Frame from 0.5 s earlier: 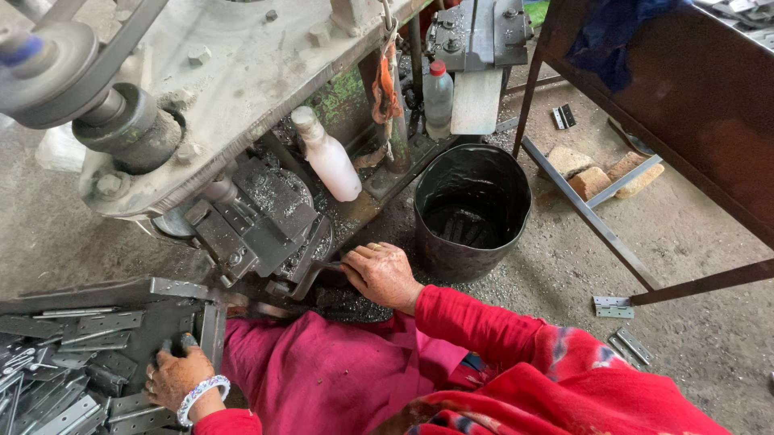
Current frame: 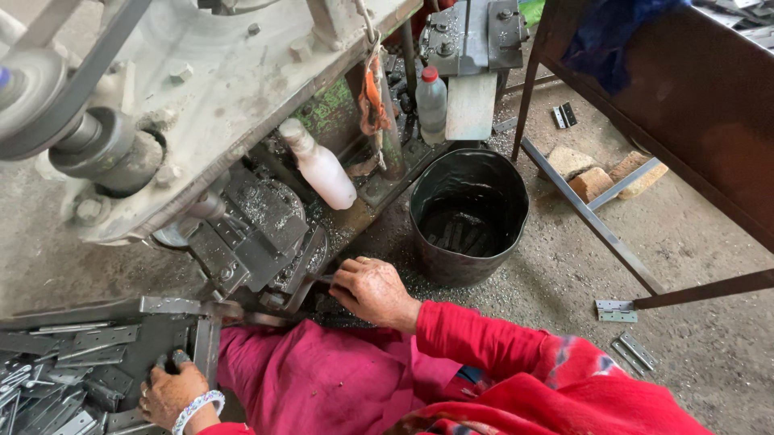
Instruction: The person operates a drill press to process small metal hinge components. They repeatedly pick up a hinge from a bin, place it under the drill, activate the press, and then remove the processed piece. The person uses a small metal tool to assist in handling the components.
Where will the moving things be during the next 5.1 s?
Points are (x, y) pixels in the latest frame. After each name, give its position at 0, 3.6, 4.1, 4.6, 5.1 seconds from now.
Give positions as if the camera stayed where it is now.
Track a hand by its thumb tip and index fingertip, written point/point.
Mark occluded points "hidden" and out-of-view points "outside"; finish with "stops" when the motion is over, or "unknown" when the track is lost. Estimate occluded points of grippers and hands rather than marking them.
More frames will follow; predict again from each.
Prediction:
steel hinge with holes: hidden (589, 136) (388, 329) (396, 329) (398, 332)
left hand: (177, 355)/(163, 373) (599, 161)/(604, 136) (373, 324)/(387, 321) (384, 324)/(386, 316) (383, 325)/(386, 319)

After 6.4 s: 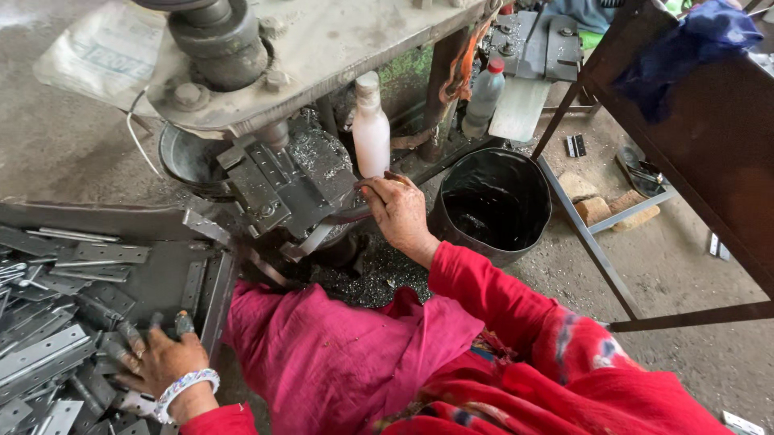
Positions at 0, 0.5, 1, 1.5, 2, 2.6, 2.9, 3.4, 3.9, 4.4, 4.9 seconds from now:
bent metal drill press lever: (342, 216) (332, 230) (325, 229) (329, 234) (337, 214) (331, 218) (325, 228) (343, 238) (341, 255) (353, 263) (345, 255)
steel hinge with holes: (151, 332) (159, 334) hidden hidden hidden (154, 324) (146, 345) (161, 314) (261, 191) (261, 191) (256, 187)
left hand: (183, 316)/(152, 323) (179, 340)/(150, 341) (186, 323)/(134, 328) (183, 325)/(148, 319) (187, 316)/(152, 320) (165, 339)/(139, 347) (149, 367)/(126, 379) (155, 328)/(145, 317) (312, 234)/(298, 216) (292, 216)/(274, 210) (289, 220)/(270, 213)
right hand: (365, 190)/(362, 186) (357, 200)/(352, 197) (358, 197)/(361, 200) (353, 200)/(351, 202) (370, 190)/(369, 195) (356, 202)/(349, 199) (345, 210)/(337, 206) (374, 217)/(363, 223) (374, 254)/(367, 248) (372, 277)/(378, 260) (362, 273)/(382, 264)

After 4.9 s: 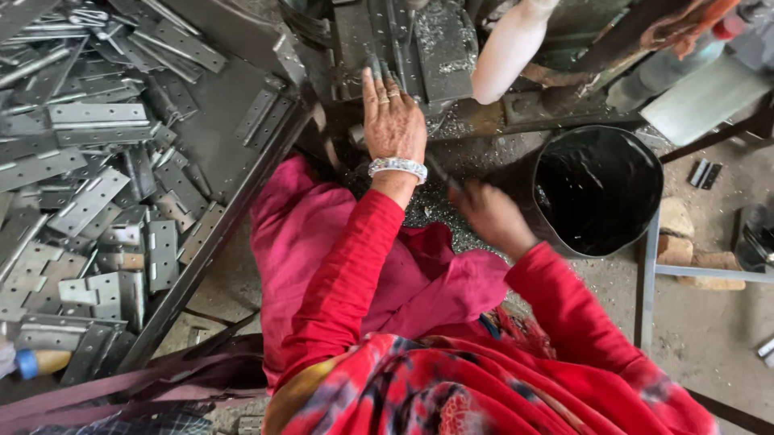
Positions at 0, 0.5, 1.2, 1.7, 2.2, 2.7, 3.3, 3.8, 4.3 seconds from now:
bent metal drill press lever: (438, 170) (444, 185) (438, 171) (440, 169) (447, 169) (445, 133) (448, 138) (487, 125) (447, 131)
steel hinge with holes: (392, 48) (395, 50) (394, 56) (386, 48) (400, 35) (402, 93) (405, 68) (395, 64) (402, 79)
left hand: (407, 104)/(389, 87) (409, 87)/(395, 70) (400, 82)/(392, 71) (399, 73)/(391, 50) (404, 75)/(396, 40) (398, 114)/(391, 94) (414, 131)/(414, 90) (398, 127)/(405, 101) (408, 130)/(417, 93)
right hand: (448, 196)/(467, 198) (451, 201)/(470, 206) (453, 190)/(474, 193) (448, 194)/(473, 190) (457, 203)/(477, 191) (466, 121)/(482, 116) (459, 125)/(476, 123) (516, 117)/(531, 109) (461, 119)/(470, 120)

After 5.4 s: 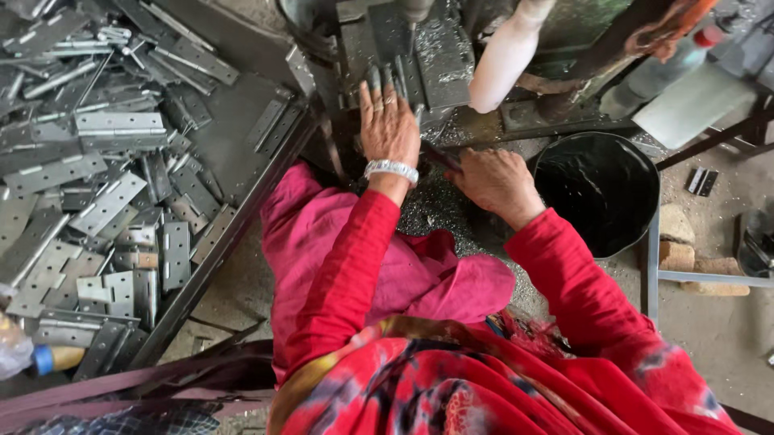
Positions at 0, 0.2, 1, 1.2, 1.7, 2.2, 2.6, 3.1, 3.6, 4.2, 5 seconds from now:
bent metal drill press lever: (435, 155) (445, 176) (437, 170) (442, 179) (445, 174) (450, 179) (436, 159) (431, 144) (427, 147) (426, 151) (432, 149)
steel hinge with holes: (397, 75) (395, 73) (390, 72) (391, 54) (392, 42) (399, 36) hidden hidden hidden hidden hidden
steel hinge with holes: (267, 123) (267, 123) (267, 123) (267, 123) (267, 123) (267, 123) (267, 123) (276, 110) (269, 117) (259, 121) (400, 95)
left hand: (418, 108)/(392, 87) (417, 105)/(390, 85) (408, 98)/(394, 80) (405, 88)/(394, 71) (409, 70)/(398, 53) (408, 69)/(397, 54) (293, 141)/(272, 127) (284, 125)/(253, 104) (270, 135)/(241, 115) (253, 130)/(249, 120) (404, 141)/(401, 122)
right hand: (452, 177)/(475, 171) (452, 197)/(474, 188) (452, 196)/(474, 185) (453, 205)/(472, 193) (453, 202)/(476, 193) (458, 208)/(474, 198) (461, 160)/(481, 150) (452, 126)/(469, 119) (450, 128)/(469, 125) (449, 136)/(467, 133) (445, 148)/(465, 137)

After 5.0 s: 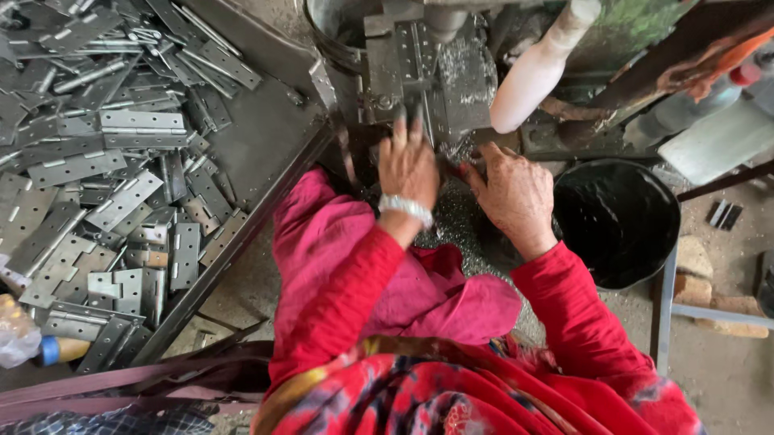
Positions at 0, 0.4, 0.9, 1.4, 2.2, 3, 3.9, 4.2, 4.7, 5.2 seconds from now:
bent metal drill press lever: (449, 167) (449, 185) (454, 180) (447, 163) (452, 181) (446, 194) (443, 177) (435, 181) (437, 181) (431, 173)
steel hinge with holes: (420, 111) (452, 88) (507, 48) (418, 79) (476, 48) (460, 63) (401, 76) (397, 112) (400, 136) (380, 106)
left hand: (420, 155)/(418, 136) (425, 113)/(419, 108) (417, 110)/(408, 89) (417, 122)/(410, 110) (408, 102)/(406, 86) (400, 104)/(396, 85) (426, 103)/(422, 83) (416, 139)/(411, 113) (421, 159)/(408, 151) (421, 121)/(397, 102)
right hand: (462, 167)/(483, 156) (473, 224)/(478, 212) (458, 216)/(479, 211) (461, 171)/(479, 158) (461, 217)/(481, 208) (453, 227)/(471, 216) (451, 161)/(470, 156) (451, 168)/(467, 160) (447, 169)/(463, 164) (445, 177)/(462, 165)

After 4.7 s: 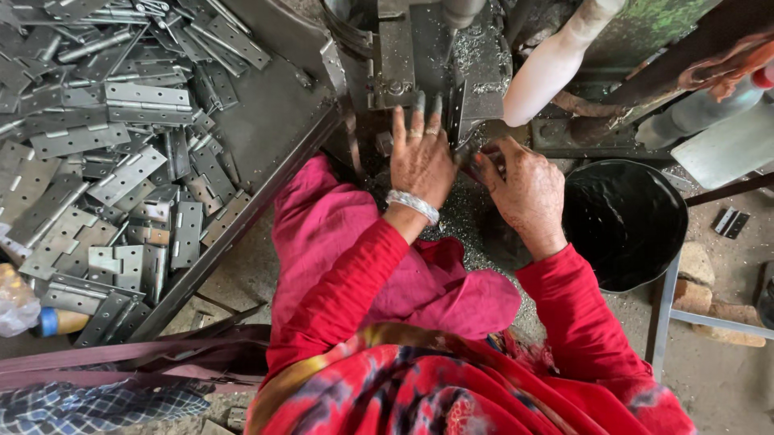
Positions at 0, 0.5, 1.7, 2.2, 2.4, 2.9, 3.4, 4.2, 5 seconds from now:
bent metal drill press lever: (467, 169) (460, 160) (462, 187) (464, 178) (461, 188) (434, 169) (430, 155) (431, 160) (457, 156)
steel hinge with holes: (450, 115) (427, 84) (425, 69) (429, 58) (423, 36) hidden hidden hidden hidden
steel hinge with holes: hidden hidden hidden hidden hidden hidden (200, 136) (242, 126) (429, 70)
left hand: (448, 146)/(434, 138) (451, 106)/(427, 85) (432, 105)/(426, 95) (438, 92)/(430, 74) (439, 77)/(429, 58) (255, 159)/(248, 158) (228, 145)/(196, 125) (255, 133)/(253, 127) (447, 113)/(426, 78)
right hand: (479, 157)/(495, 153) (475, 166)/(492, 154) (474, 215)/(495, 200) (478, 206)/(498, 193) (471, 214)/(491, 202) (478, 160)/(488, 156) (480, 148)/(484, 146) (466, 153)/(479, 147) (473, 169)/(493, 157)

